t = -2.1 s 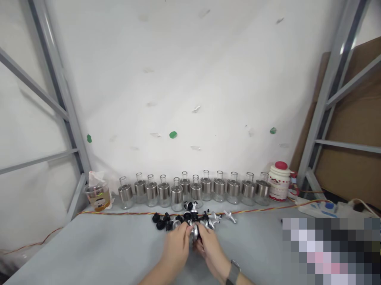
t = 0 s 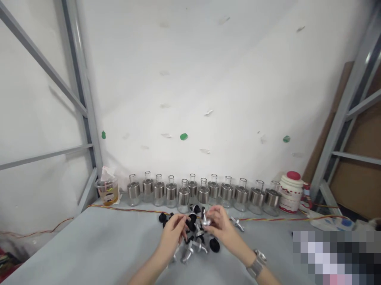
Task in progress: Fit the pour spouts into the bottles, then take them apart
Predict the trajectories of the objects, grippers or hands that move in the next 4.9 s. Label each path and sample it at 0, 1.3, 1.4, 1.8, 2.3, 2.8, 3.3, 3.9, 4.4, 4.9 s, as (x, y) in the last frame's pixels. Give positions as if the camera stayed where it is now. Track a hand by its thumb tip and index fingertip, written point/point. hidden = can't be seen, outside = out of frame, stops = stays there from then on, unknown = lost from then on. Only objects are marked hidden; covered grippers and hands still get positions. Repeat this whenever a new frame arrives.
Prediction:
silver pour spout with black stopper: (205, 219) (202, 236) (201, 237) (199, 235) (199, 235) (199, 234) (198, 233) hidden hidden hidden
silver pour spout with black cap: hidden hidden hidden hidden hidden hidden hidden (214, 224) (209, 235) (202, 247)
left hand: (186, 217)/(189, 219) (196, 233)/(196, 237) (196, 234)/(196, 238) (196, 239)/(199, 244) (195, 241)/(198, 246) (195, 242)/(198, 247) (195, 240)/(197, 247) (186, 221)/(184, 227) (192, 229)/(195, 214) (198, 239)/(201, 235)
right hand: (206, 225)/(209, 213) (204, 243)/(196, 230) (205, 243)/(197, 232) (207, 239)/(201, 235) (205, 237)/(202, 236) (205, 237)/(203, 237) (207, 236)/(203, 237) (218, 227)/(215, 224) (204, 249)/(206, 236) (197, 262)/(197, 258)

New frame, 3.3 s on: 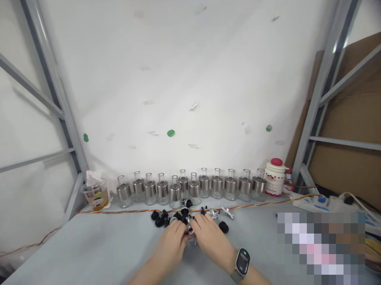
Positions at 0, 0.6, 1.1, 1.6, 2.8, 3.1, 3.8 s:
silver pour spout with black cap: hidden (203, 216) (198, 227) (192, 239) hidden hidden hidden
silver pour spout with black cap: (187, 203) (187, 203) (187, 203) (187, 203) (187, 203) (187, 203) (187, 220)
left hand: (186, 234)/(188, 239) (176, 217)/(174, 223) (182, 224)/(185, 208) (187, 232)/(191, 228) (171, 214)/(171, 209) (173, 217)/(175, 213) (186, 226)/(181, 206)
right hand: (197, 228)/(193, 229) (208, 218)/(205, 215) (194, 241)/(196, 228) (186, 254)/(187, 250) (210, 214)/(201, 200) (195, 204)/(191, 202) (197, 224)/(190, 213)

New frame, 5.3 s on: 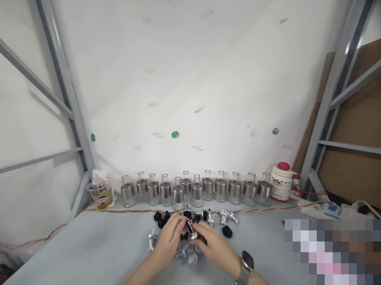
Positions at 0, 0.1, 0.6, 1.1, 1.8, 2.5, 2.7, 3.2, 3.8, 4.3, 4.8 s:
silver pour spout with black cap: (192, 231) (192, 231) (191, 228) (200, 230) (205, 218) hidden hidden hidden hidden hidden hidden
silver pour spout with black cap: hidden hidden hidden hidden hidden (194, 224) (189, 229) (193, 230) (196, 231) (196, 234) (200, 235)
left hand: (186, 223)/(191, 224) (184, 222)/(190, 225) (185, 222)/(186, 231) (182, 223)/(184, 214) (172, 216)/(175, 215) (183, 221)/(183, 215) (186, 225)/(187, 223) (186, 229)/(192, 220) (190, 236)/(193, 235) (192, 229)/(194, 246) (197, 250)/(197, 235)
right hand: (194, 240)/(188, 232) (191, 243)/(188, 234) (196, 226)/(195, 233) (194, 235)/(195, 229) (204, 223)/(202, 214) (201, 230)/(193, 222) (198, 235)/(189, 221) (194, 231)/(198, 247) (198, 216)/(205, 239) (198, 225)/(202, 245) (197, 220)/(202, 238)

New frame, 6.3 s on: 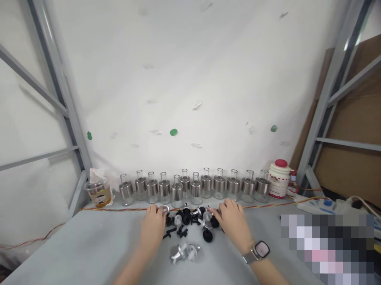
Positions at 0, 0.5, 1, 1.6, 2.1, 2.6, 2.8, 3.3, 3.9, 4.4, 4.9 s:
silver pour spout with black cap: hidden (197, 215) (194, 212) (194, 228) (199, 231) (198, 228) (199, 226) (181, 216) hidden hidden hidden
round black spout cap: hidden hidden hidden (198, 226) (202, 231) (202, 227) (204, 225) (217, 208) (214, 206) stops
silver pour spout with black cap: hidden hidden hidden hidden hidden hidden hidden hidden (196, 219) (191, 227) (191, 225)
left hand: (164, 211)/(164, 210) (172, 215)/(172, 204) (185, 223)/(185, 206) (192, 237)/(191, 236) (195, 227)/(190, 244) (194, 226)/(192, 239) (192, 230)/(193, 237) (178, 223)/(179, 212) (190, 228)/(190, 214) (190, 231)/(189, 230) (187, 223)/(191, 228)
right hand: (212, 209)/(217, 211) (208, 218)/(198, 211) (204, 217)/(199, 213) (193, 214)/(198, 232) (201, 219)/(204, 236) (198, 214)/(201, 228) (202, 211)/(205, 225) (214, 206)/(214, 207) (202, 211)/(203, 213) (194, 225)/(195, 232) (194, 221)/(198, 227)

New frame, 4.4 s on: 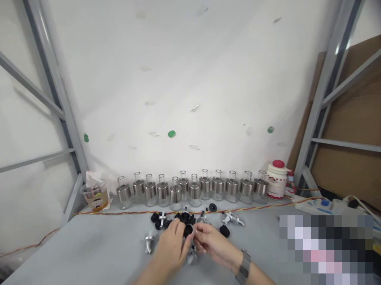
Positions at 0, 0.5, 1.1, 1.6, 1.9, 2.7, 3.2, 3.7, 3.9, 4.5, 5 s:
silver pour spout with black cap: (190, 230) (190, 228) (187, 225) (214, 210) (214, 216) hidden hidden hidden hidden hidden hidden
silver pour spout with black cap: hidden hidden hidden hidden hidden (189, 209) (193, 228) (195, 234) (193, 234) (195, 236) (195, 227)
left hand: (189, 234)/(188, 233) (186, 226)/(190, 231) (181, 218)/(186, 228) (173, 214)/(170, 216) (174, 216)/(167, 220) (169, 214)/(169, 210) (192, 240)/(190, 233) (192, 241)/(193, 237) (190, 231)/(190, 243) (192, 231)/(194, 242) (181, 215)/(187, 231)
right hand: (193, 227)/(193, 235) (192, 224)/(196, 230) (196, 226)/(190, 228) (215, 209)/(214, 212) (220, 213)/(214, 210) (189, 205)/(186, 208) (193, 221)/(192, 220) (192, 218)/(195, 233) (193, 220)/(197, 236) (198, 215)/(200, 233) (201, 214)/(202, 231)

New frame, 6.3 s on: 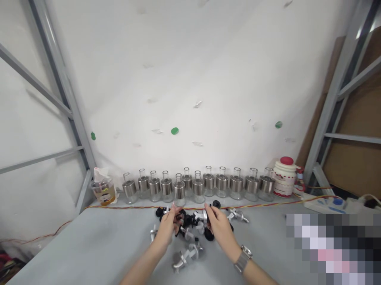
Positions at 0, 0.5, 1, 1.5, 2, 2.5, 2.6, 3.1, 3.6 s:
silver pour spout with black cap: (202, 215) (200, 232) (192, 224) (179, 209) (183, 212) (188, 221) (188, 221) (189, 223) (192, 217)
left hand: (177, 205)/(183, 208) (197, 235)/(197, 229) (185, 210)/(182, 229) (179, 208)/(182, 212) (180, 209)/(182, 206) (186, 217)/(190, 211) (186, 217)/(190, 210) (188, 218)/(191, 212) (187, 217)/(190, 208)
right hand: (205, 205)/(209, 218) (197, 215)/(202, 231) (198, 218)/(202, 230) (209, 209)/(207, 204) (209, 219)/(209, 219) (194, 220)/(196, 219) (194, 219)/(197, 219) (194, 220)/(194, 221) (198, 228)/(195, 204)

